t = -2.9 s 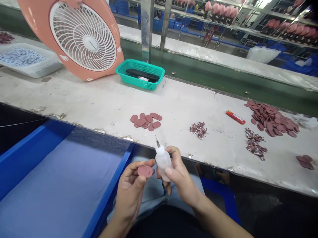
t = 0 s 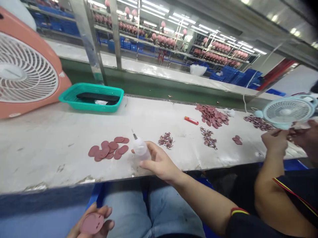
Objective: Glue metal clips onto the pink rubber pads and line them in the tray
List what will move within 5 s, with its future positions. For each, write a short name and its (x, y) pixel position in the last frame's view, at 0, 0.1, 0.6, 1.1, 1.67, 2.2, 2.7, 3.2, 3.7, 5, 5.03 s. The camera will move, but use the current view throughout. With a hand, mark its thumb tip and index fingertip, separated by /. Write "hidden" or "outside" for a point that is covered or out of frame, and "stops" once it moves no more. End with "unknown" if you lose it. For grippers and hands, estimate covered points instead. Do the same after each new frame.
pink rubber pad: hidden hidden hidden (92, 201) outside outside outside outside outside outside outside
small metal clip: (170, 97) (170, 97) (173, 93) (176, 91) outside outside outside outside outside hidden hidden
right hand: (138, 165)/(135, 149) (136, 160)/(136, 145) (171, 92)/(174, 91) (178, 88)/(171, 91) outside outside outside outside outside outside outside

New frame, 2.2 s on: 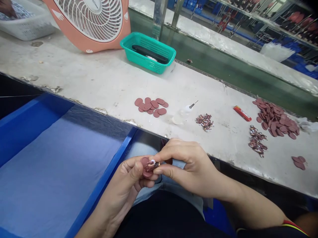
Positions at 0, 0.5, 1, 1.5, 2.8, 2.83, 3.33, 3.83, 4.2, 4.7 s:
pink rubber pad: (147, 167) (146, 166) (144, 166) (141, 165) (128, 167) (128, 167) (125, 166) (100, 145) (68, 129) hidden
small metal clip: (153, 164) (150, 167) (144, 169) (140, 168) (112, 175) (112, 176) (106, 173) (64, 153) (62, 121) hidden
left hand: (144, 161)/(152, 172) (148, 166)/(150, 167) (144, 163)/(150, 163) (140, 162)/(146, 166) (123, 166)/(135, 164) (123, 166)/(134, 164) (114, 162)/(133, 159) (97, 151)/(100, 154) (78, 122)/(78, 125) (84, 105)/(80, 104)
right hand: (154, 170)/(149, 166) (154, 173)/(150, 172) (151, 173)/(146, 172) (146, 170)/(142, 171) (134, 173)/(125, 168) (134, 173)/(125, 168) (127, 173)/(122, 167) (100, 153)/(96, 150) (104, 167)/(94, 162) (134, 158)/(125, 156)

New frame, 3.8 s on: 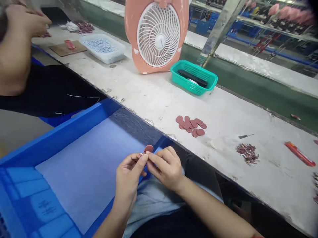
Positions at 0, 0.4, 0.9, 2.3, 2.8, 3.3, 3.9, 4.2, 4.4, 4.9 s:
clear glue bottle with needle tip: (223, 141) (223, 141) (223, 141) (233, 144) (237, 164) (220, 171) (259, 208) (259, 207) (262, 209) (267, 210)
pink rubber pad: (149, 150) (118, 129) hidden hidden hidden hidden hidden hidden hidden hidden
pink rubber pad: hidden hidden hidden hidden (199, 142) (208, 178) (196, 173) stops
small metal clip: (145, 155) (125, 124) hidden hidden hidden hidden hidden hidden hidden hidden
left hand: (148, 156)/(145, 158) (126, 125)/(124, 126) (127, 110)/(123, 108) (187, 136)/(188, 134) (205, 147)/(203, 146) (210, 178)/(205, 168) (196, 176)/(195, 163) stops
right hand: (149, 158)/(146, 154) (150, 172)/(145, 165) (170, 170)/(164, 166) (223, 146)/(224, 139) (225, 165)/(224, 155) (219, 176)/(211, 159) (259, 223)/(233, 185) (268, 221)/(244, 186) (268, 218)/(249, 187) (264, 221)/(249, 186)

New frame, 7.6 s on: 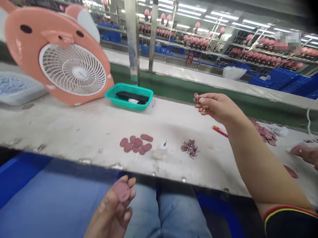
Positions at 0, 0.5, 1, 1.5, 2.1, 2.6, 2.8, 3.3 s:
pink rubber pad: hidden (127, 237) (131, 230) (130, 231) (130, 232) (126, 231) (125, 228) (112, 232)
small metal clip: (197, 99) hidden outside outside outside outside outside outside
right hand: (195, 102)/(194, 103) (141, 235)/(133, 227) (140, 234)/(131, 235) (140, 236)/outside outside (137, 237)/outside (134, 236)/(125, 237) outside/(108, 229)

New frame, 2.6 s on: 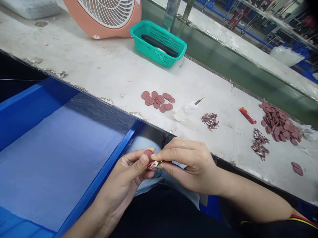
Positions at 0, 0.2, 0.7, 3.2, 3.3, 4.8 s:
clear glue bottle with needle tip: (185, 112) (185, 112) (185, 112) (185, 112) (185, 112) (180, 131)
pink rubber pad: (149, 158) (146, 156) (135, 156) hidden hidden hidden
small metal clip: (154, 165) (151, 162) (137, 159) hidden hidden hidden
left hand: (151, 155)/(155, 155) (148, 154)/(151, 152) (134, 156)/(137, 154) unknown
right hand: (159, 164)/(151, 163) (156, 163)/(149, 161) (144, 167)/(136, 150) (153, 154)/(146, 150) (172, 147)/(173, 139) (164, 135)/(165, 129)

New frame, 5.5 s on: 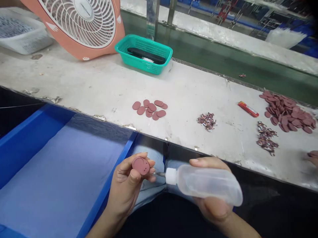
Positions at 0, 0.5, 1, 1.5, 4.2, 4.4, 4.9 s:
clear glue bottle with needle tip: (182, 161) (195, 182) (193, 182) (195, 180) (186, 105) stops
pink rubber pad: (141, 166) (140, 168) (139, 168) (139, 169) hidden (146, 164) (143, 180)
small metal clip: hidden (172, 58) (172, 58) (172, 58) (248, 48) hidden hidden

